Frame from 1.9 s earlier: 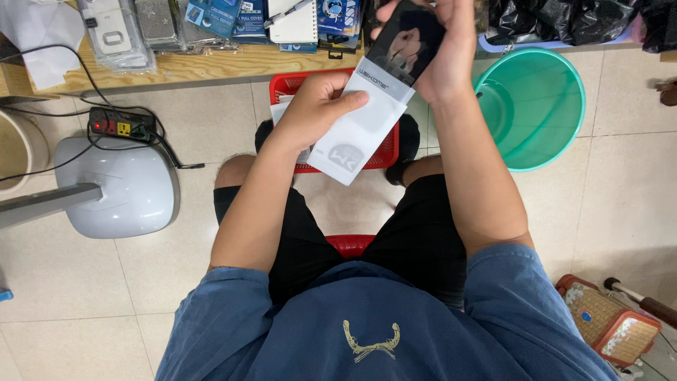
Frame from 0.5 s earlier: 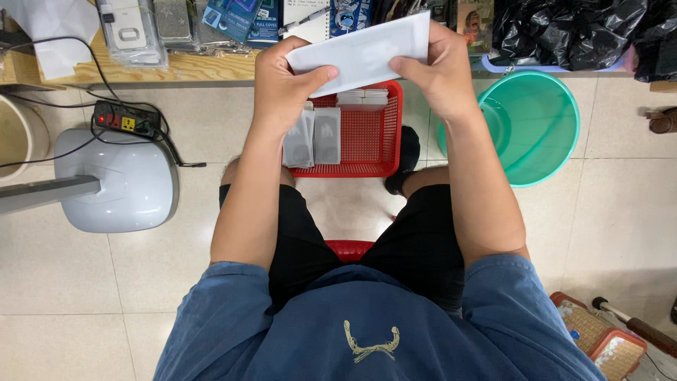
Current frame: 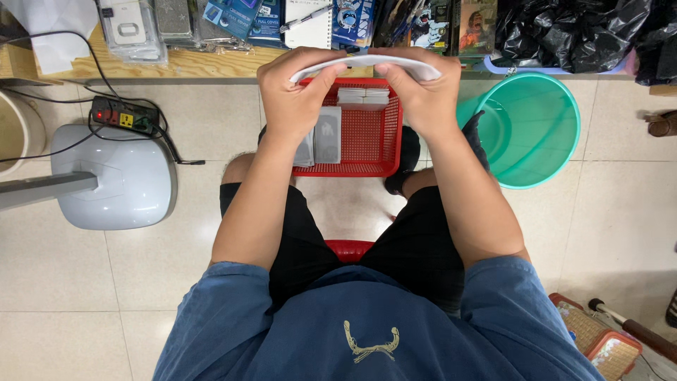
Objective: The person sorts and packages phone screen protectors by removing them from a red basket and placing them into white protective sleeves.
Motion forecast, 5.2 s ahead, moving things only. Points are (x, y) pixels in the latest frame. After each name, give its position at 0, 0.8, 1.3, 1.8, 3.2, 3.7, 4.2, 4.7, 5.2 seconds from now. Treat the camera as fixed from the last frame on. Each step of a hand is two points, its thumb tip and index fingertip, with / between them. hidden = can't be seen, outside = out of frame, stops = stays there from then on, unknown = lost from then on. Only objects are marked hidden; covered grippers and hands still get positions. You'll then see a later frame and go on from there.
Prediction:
white protective sleeve: (365, 61) (372, 70) (366, 58) (314, 99) hidden hidden (293, 145) stops
white protective sleeve: (327, 134) (327, 134) (327, 134) (327, 134) (329, 134) (332, 133) (314, 94) (339, 56) (376, 67)
left hand: (345, 63)/(342, 57) (349, 80)/(343, 62) (353, 64)/(347, 60) (279, 31)/(276, 35) (276, 28)/(284, 32) (292, 40)/(300, 40) (280, 38)/(270, 22) (358, 70)/(359, 54) (369, 87)/(369, 70)
right hand: (377, 64)/(377, 56) (405, 58)/(393, 44) (372, 61)/(371, 57) (333, 98)/(328, 87) (339, 146)/(341, 149) (346, 143)/(345, 146) (340, 102)/(340, 101) (381, 58)/(387, 58) (387, 45)/(390, 38)

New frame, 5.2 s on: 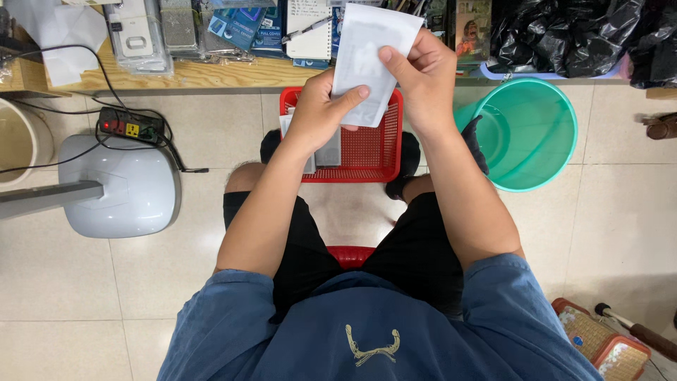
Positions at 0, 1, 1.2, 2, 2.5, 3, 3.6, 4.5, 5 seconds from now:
white protective sleeve: (371, 65) (366, 65) (366, 81) (362, 72) (358, 65) (372, 73) (354, 53) (354, 67) (298, 50)
left hand: (367, 89)/(367, 74) (340, 71)/(336, 66) (344, 84)/(342, 78) (340, 81)/(339, 70) (331, 73)/(336, 54) (351, 85)/(351, 67) (348, 68)/(331, 84) (349, 77)/(344, 69) (290, 43)/(322, 25)
right hand: (383, 49)/(386, 43) (384, 61)/(392, 53) (384, 79)/(387, 69) (389, 69)/(388, 58) (393, 61)/(381, 44) (387, 68)/(394, 60) (360, 70)/(367, 81) (365, 78)/(360, 67) (333, 119)/(330, 117)

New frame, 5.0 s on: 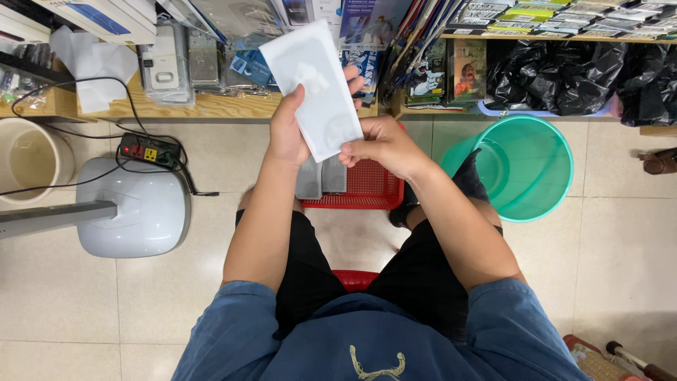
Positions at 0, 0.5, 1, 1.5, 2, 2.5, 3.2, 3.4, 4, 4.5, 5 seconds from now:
white protective sleeve: (314, 90) (321, 97) (327, 98) (330, 100) (352, 132) (382, 168) (394, 176) (383, 171) (373, 149) (357, 129) (349, 120)
black glass screen protector: hidden hidden (316, 41) (319, 41) (356, 69) (400, 113) (459, 98) (414, 120) (375, 146) (360, 130) (353, 125)
left hand: (307, 83)/(335, 68) (307, 85)/(357, 94) (291, 78)/(361, 90) (295, 84)/(362, 95) (328, 100)/(381, 122) (363, 134)/(412, 167) (380, 140)/(429, 162) (365, 127)/(424, 149) (348, 119)/(402, 129) (334, 106)/(387, 114) (326, 104)/(373, 104)
right hand: (342, 149)/(339, 147) (339, 156)/(335, 143) (336, 147)/(333, 141) (339, 144)/(337, 146) (403, 104)/(380, 83) (436, 124)/(397, 75) (524, 60)/(497, 35) (467, 77)/(438, 55) (421, 100)/(391, 75) (398, 135)/(388, 76) (374, 155)/(366, 94)

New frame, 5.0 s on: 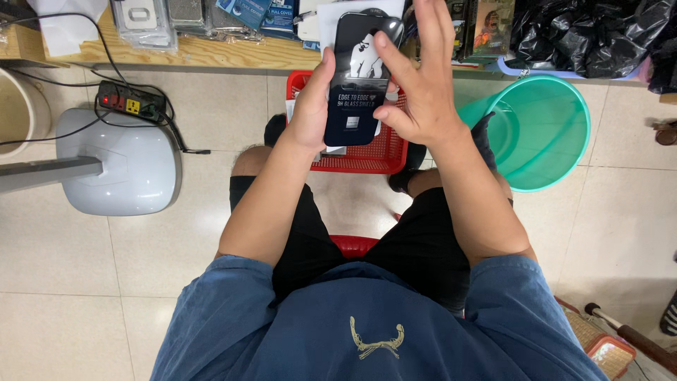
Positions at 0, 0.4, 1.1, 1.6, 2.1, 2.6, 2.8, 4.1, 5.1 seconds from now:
white protective sleeve: (354, 72) (332, 56) (346, 68) (358, 74) (316, 55) (364, 79) (360, 78) (320, 69) (368, 95)
black glass screen protector: (359, 79) (332, 59) (350, 75) (365, 82) (321, 55) (376, 87) (374, 84) (305, 52) (362, 87)
left hand: (328, 52)/(383, 54) (290, 28)/(354, 28) (312, 49)/(378, 66) (338, 56)/(385, 46) (278, 27)/(352, 30) (356, 63)/(391, 48) (353, 62)/(389, 42) (258, 18)/(330, 15) (350, 47)/(387, 60)
right hand: (381, 116)/(377, 41) (345, 156)/(324, 98) (383, 131)/(362, 66) (381, 114)/(379, 36) (338, 175)/(312, 118) (384, 105)/(392, 25) (368, 120)/(365, 42) (334, 164)/(307, 111) (410, 98)/(406, 20)

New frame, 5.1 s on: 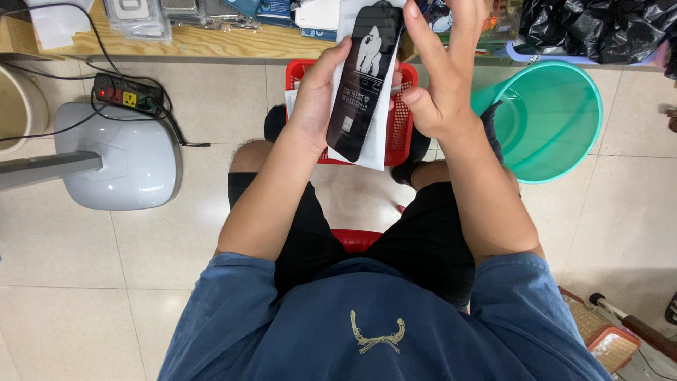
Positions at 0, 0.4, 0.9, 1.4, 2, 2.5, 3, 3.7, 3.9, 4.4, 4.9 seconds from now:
white protective sleeve: (369, 90) (362, 83) (338, 64) (330, 57) (362, 52) (343, 62) (338, 61) (333, 60) (329, 57) (343, 41) (355, 50)
black glass screen protector: (363, 81) (354, 73) (323, 55) (302, 44) (329, 65) (348, 80) (341, 85) (313, 61) (306, 58) (354, 70) (380, 65)
left hand: (350, 39)/(389, 52) (339, 34)/(365, 35) (302, 12)/(336, 14) (263, 3)/outside (375, 52)/(375, 19) (340, 24)/(362, 23) (345, 27)/(351, 24) (277, 5)/(321, 19) (270, 3)/(317, 10) (337, 52)/(361, 21) (375, 98)/(372, 33)
right hand: (413, 94)/(409, 10) (397, 113)/(380, 35) (368, 166)/(332, 106) (364, 154)/(332, 97) (391, 81)/(387, 6) (358, 97)/(347, 33) (343, 128)/(327, 70) (322, 164)/(301, 123) (327, 158)/(308, 119) (384, 97)/(385, 26) (401, 88)/(391, 22)

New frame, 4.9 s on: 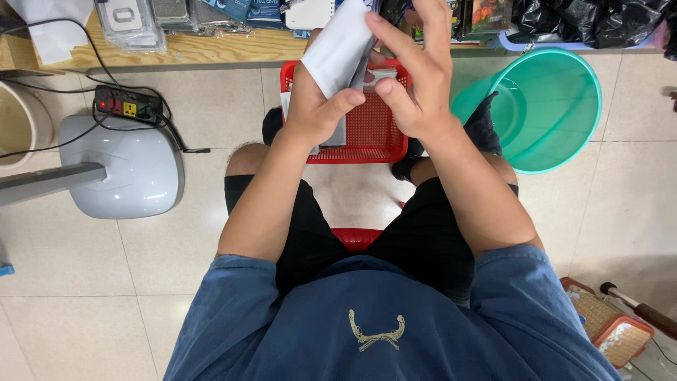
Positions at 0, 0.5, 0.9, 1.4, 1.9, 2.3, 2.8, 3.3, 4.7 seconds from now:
white protective sleeve: (338, 48) (359, 46) (372, 44) (346, 33) (345, 34) (344, 32) (347, 33) (351, 32) (277, 47)
black glass screen protector: (365, 61) (367, 61) (384, 53) (440, 48) (437, 62) (424, 66) (427, 59) (427, 50) (352, 54)
left hand: (361, 95)/(355, 30) (381, 86)/(357, 55) (389, 84)/(365, 62) (360, 55)/(349, 40) (361, 51)/(353, 28) (358, 49)/(353, 25) (361, 51)/(355, 22) (364, 50)/(357, 24) (337, 100)/outside
right hand: (385, 83)/(372, 17) (369, 71)/(362, 24) (398, 34)/(384, 3) outside outside/(422, 17) (484, 1)/outside outside/(414, 7) outside (384, 78)/outside

